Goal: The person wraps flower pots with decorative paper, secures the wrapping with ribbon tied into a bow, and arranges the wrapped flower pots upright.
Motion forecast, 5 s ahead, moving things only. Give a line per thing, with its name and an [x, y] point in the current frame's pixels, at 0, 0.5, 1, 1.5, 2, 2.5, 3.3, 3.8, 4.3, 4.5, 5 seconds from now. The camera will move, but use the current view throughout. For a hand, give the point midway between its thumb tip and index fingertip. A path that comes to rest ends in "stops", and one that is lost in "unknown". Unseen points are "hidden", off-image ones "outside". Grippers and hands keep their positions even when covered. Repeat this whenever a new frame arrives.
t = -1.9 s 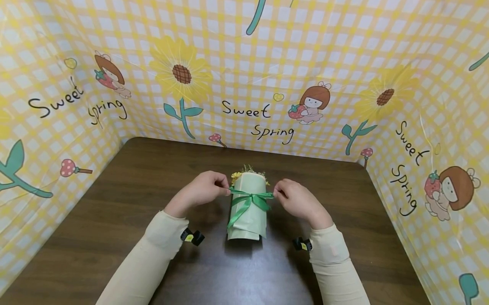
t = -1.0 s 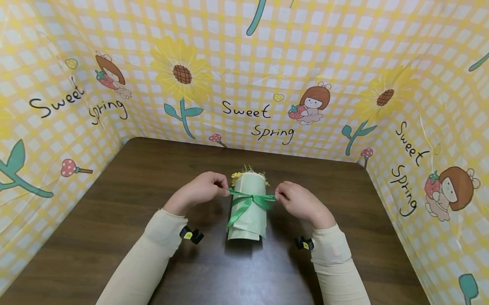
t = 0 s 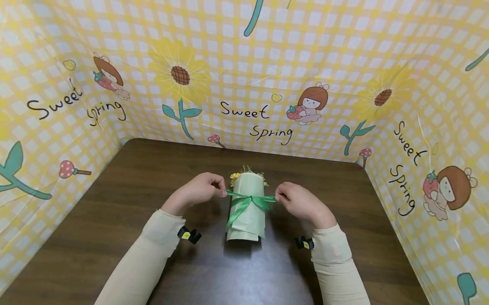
flower pot wrapped in light green paper: [247, 208] [247, 208] [247, 208] [247, 208] [247, 208] [247, 208] [247, 206] [249, 196] [252, 188] [253, 185] [254, 181]
left hand: [217, 194] [219, 190] [221, 190] [219, 189] [218, 188] [227, 199] [230, 203] [233, 189] [235, 184] [235, 182] [234, 179]
right hand: [269, 198] [268, 197] [268, 195] [267, 193] [266, 193] [256, 199] [250, 202] [253, 187] [255, 180] stops

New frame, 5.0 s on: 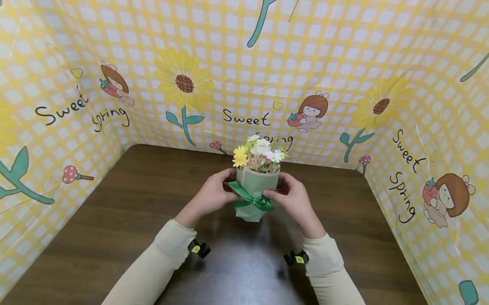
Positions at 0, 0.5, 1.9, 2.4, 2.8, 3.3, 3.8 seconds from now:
flower pot wrapped in light green paper: [256, 186] [255, 188] [254, 195] [253, 198] stops
green satin ribbon: [253, 201] [252, 202] [251, 210] [249, 214] [250, 216] stops
left hand: [236, 184] [236, 186] [234, 195] [234, 197] [234, 201] stops
right hand: [259, 182] [258, 184] [256, 194] [254, 198] [254, 200] stops

